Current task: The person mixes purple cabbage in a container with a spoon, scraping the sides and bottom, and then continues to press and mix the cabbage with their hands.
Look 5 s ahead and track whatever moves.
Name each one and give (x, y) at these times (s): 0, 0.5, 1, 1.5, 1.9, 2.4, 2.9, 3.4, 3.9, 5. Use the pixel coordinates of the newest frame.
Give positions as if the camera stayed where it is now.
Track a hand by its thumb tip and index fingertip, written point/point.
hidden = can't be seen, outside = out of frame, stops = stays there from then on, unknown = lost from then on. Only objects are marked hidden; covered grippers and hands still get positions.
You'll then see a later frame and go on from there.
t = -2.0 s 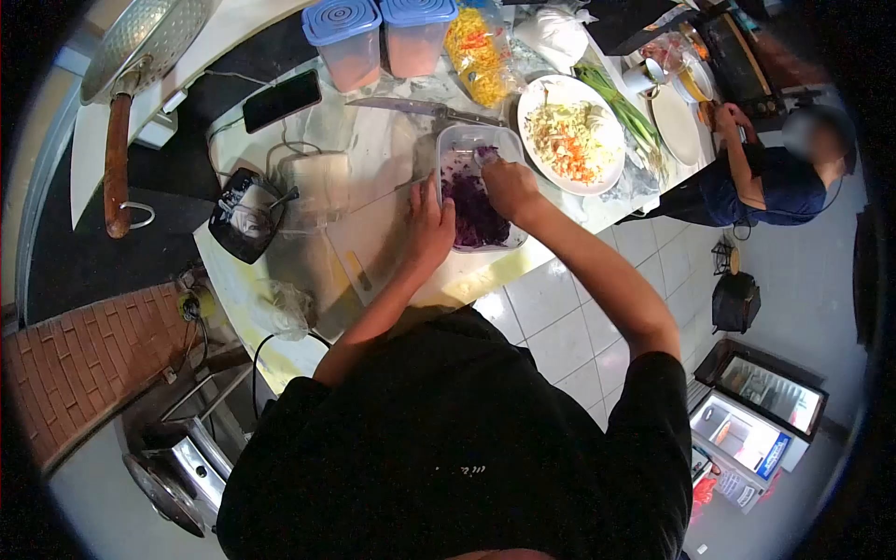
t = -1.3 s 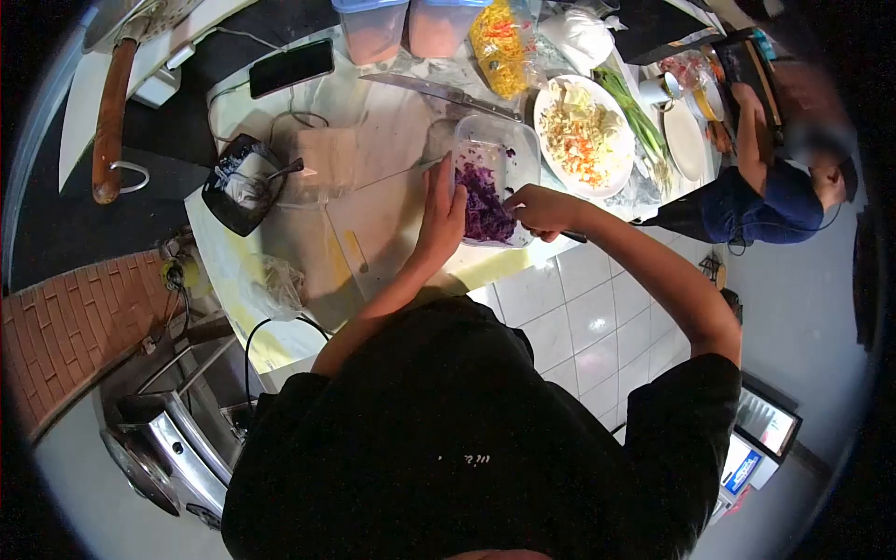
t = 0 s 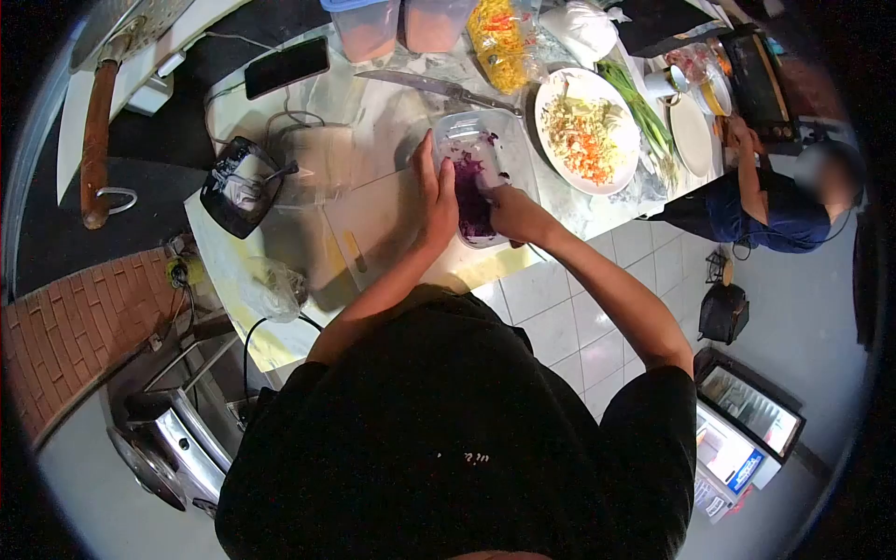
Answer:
metal spoon: (497, 200) (500, 201) (499, 198) (495, 212) (493, 211) (492, 195) (509, 163) (506, 160) (499, 163) (496, 152)
right hand: (497, 207)/(478, 202) (510, 216)/(477, 193) (503, 210)/(479, 195) (503, 220)/(490, 218) (501, 218)/(466, 205) (499, 208)/(471, 181) (491, 183)/(489, 180) (490, 187)/(490, 181) (481, 203)/(483, 186) (464, 160)/(468, 154)

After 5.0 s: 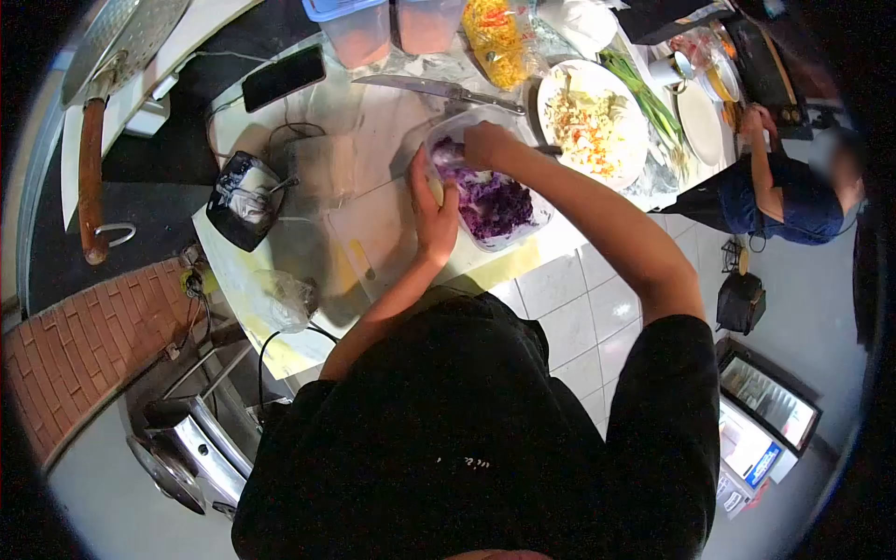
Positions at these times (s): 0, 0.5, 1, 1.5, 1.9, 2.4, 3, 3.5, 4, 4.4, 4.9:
metal spoon: (500, 151) (499, 152) (514, 159) (513, 151) (502, 139) (544, 125) (507, 123) (487, 163) (502, 179) (492, 172) (487, 169)
right hand: (467, 161)/(472, 154) (483, 181)/(485, 172) (511, 190)/(514, 189) (502, 177)/(501, 177) (495, 166)/(493, 164) (506, 143)/(509, 141) (491, 142)/(489, 140) (471, 161)/(477, 168) (474, 172)/(481, 181) (470, 170)/(478, 181) (467, 174)/(473, 170)

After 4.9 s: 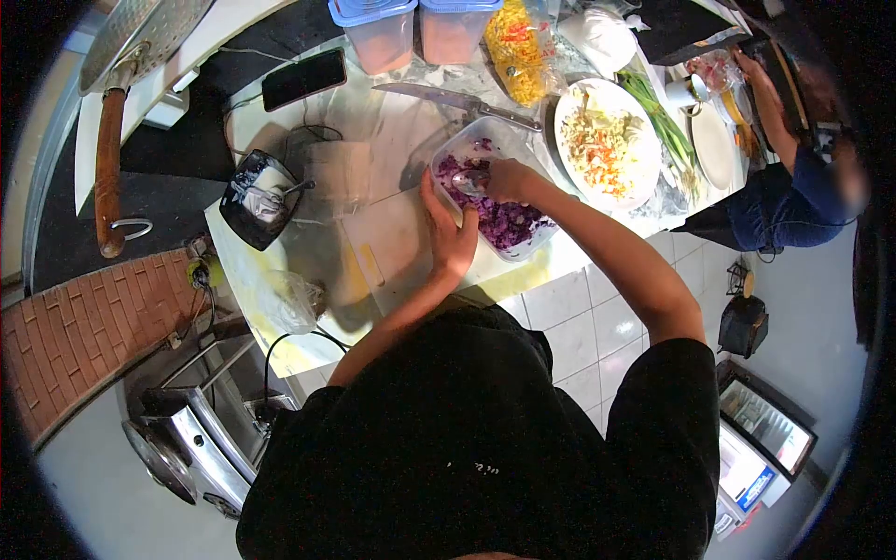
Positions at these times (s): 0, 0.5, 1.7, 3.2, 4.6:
clear plastic container of purple food: (496, 189) (498, 189) (504, 194) (518, 209) (517, 204)
metal spoon: (501, 183) (530, 176) (518, 178) (531, 163) (559, 170)
left hand: (468, 207)/(425, 169) (472, 205)/(428, 168) (472, 205)/(435, 166) (472, 220)/(470, 185) (480, 221)/(471, 187)
right hand: (481, 188)/(488, 184) (508, 193)/(512, 187) (493, 179)/(504, 176) (520, 190)/(518, 190) (535, 174)/(532, 175)

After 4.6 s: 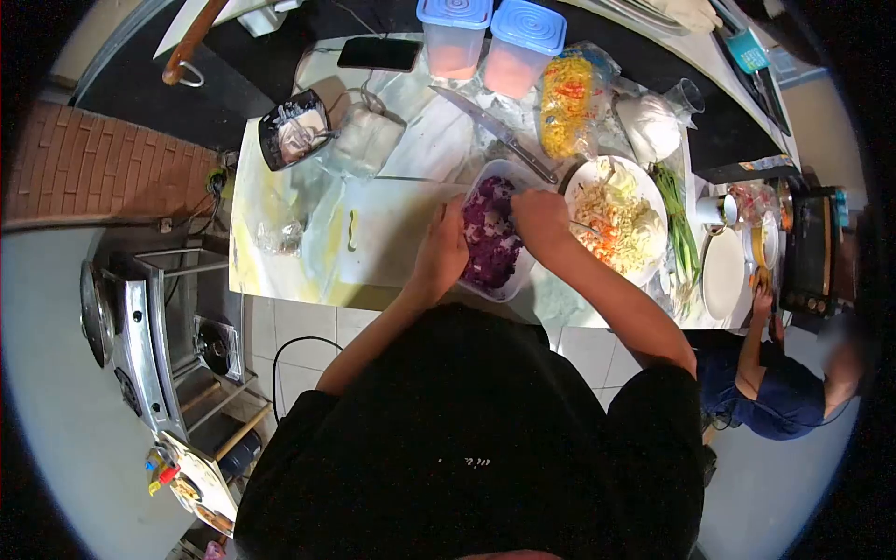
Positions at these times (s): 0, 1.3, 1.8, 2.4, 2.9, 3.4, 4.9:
metal spoon: (552, 218) (532, 200) (539, 213) (527, 230) (524, 240) stops
left hand: (458, 230)/(463, 196) (466, 165)/(478, 170) (471, 163)/(475, 161) (394, 68)/(394, 58) (359, 65)/(373, 35) (354, 61)/(361, 40) (485, 200)/(464, 190)
right hand: (527, 211)/(525, 213) (499, 187)/(497, 187) (504, 209)/(504, 212) (495, 222)/(494, 226) (492, 223)/(489, 228) (492, 221)/(489, 224) (490, 238)/(489, 232)

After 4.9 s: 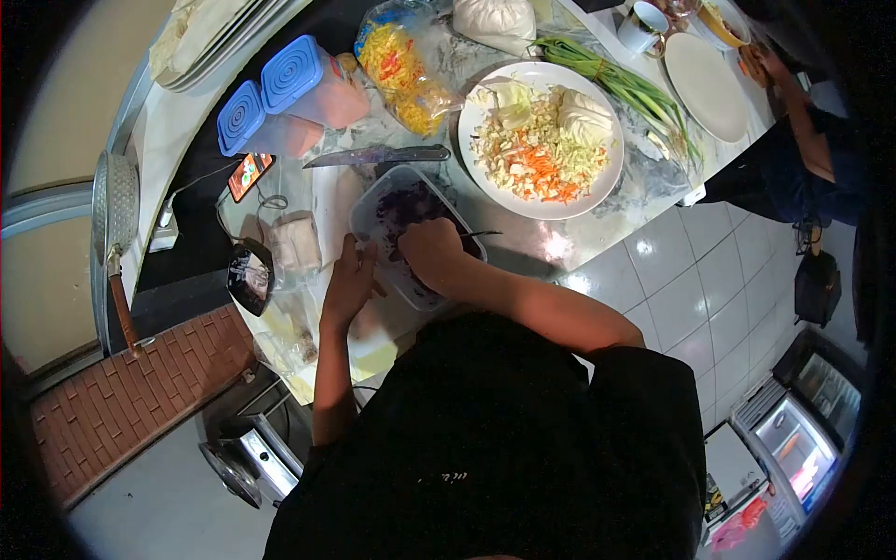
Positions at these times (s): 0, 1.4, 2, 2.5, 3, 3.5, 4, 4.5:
clear plastic container of purple food: (417, 237) (429, 227) (456, 259) stops
metal spoon: (455, 237) (453, 243) (504, 261) (501, 227) (500, 213) (501, 216) (489, 222) (468, 242)
left hand: (376, 244)/(365, 242) (396, 274)/(364, 245) (424, 215)/(415, 181) (423, 254)/(422, 222) (417, 262)/(411, 233) (423, 187)/(439, 178) (395, 205)/(419, 203) (397, 219)/(407, 208)
right hand: (417, 261)/(416, 254) (419, 244)/(437, 248) (469, 259)/(470, 261) (477, 225)/(480, 226) (464, 216)/(468, 216) (470, 213)/(474, 216) (456, 217)/(460, 217) (458, 240)/(459, 234)

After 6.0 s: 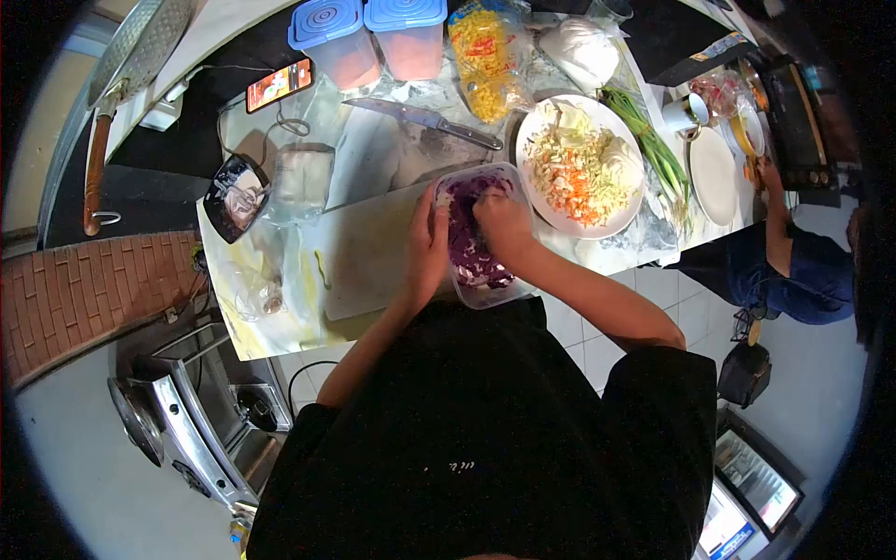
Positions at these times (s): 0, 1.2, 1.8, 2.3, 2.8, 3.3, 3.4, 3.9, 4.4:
clear plastic container of purple food: (484, 234) (468, 227) (468, 227) (472, 226) (468, 225) (465, 228) (467, 228) (470, 225) (457, 227)
metal spoon: (496, 214) (490, 227) (479, 209) (481, 198) (495, 202) (499, 204) (484, 201) (487, 199) (490, 196)
left hand: (441, 207)/(437, 183) (423, 201)/(415, 179) (423, 205)/(416, 180) (421, 201)/(415, 180) (417, 200)/(413, 180) (412, 199)/(409, 178) (415, 199)/(412, 179) (418, 199)/(415, 172) (401, 198)/(398, 172)
right hand: (488, 216)/(488, 209) (502, 247)/(477, 209) (493, 231)/(475, 194) (493, 224)/(467, 193) (503, 215)/(490, 182) (499, 231)/(492, 223) (496, 218)/(490, 209) (501, 223)/(481, 180) (500, 225)/(490, 175)

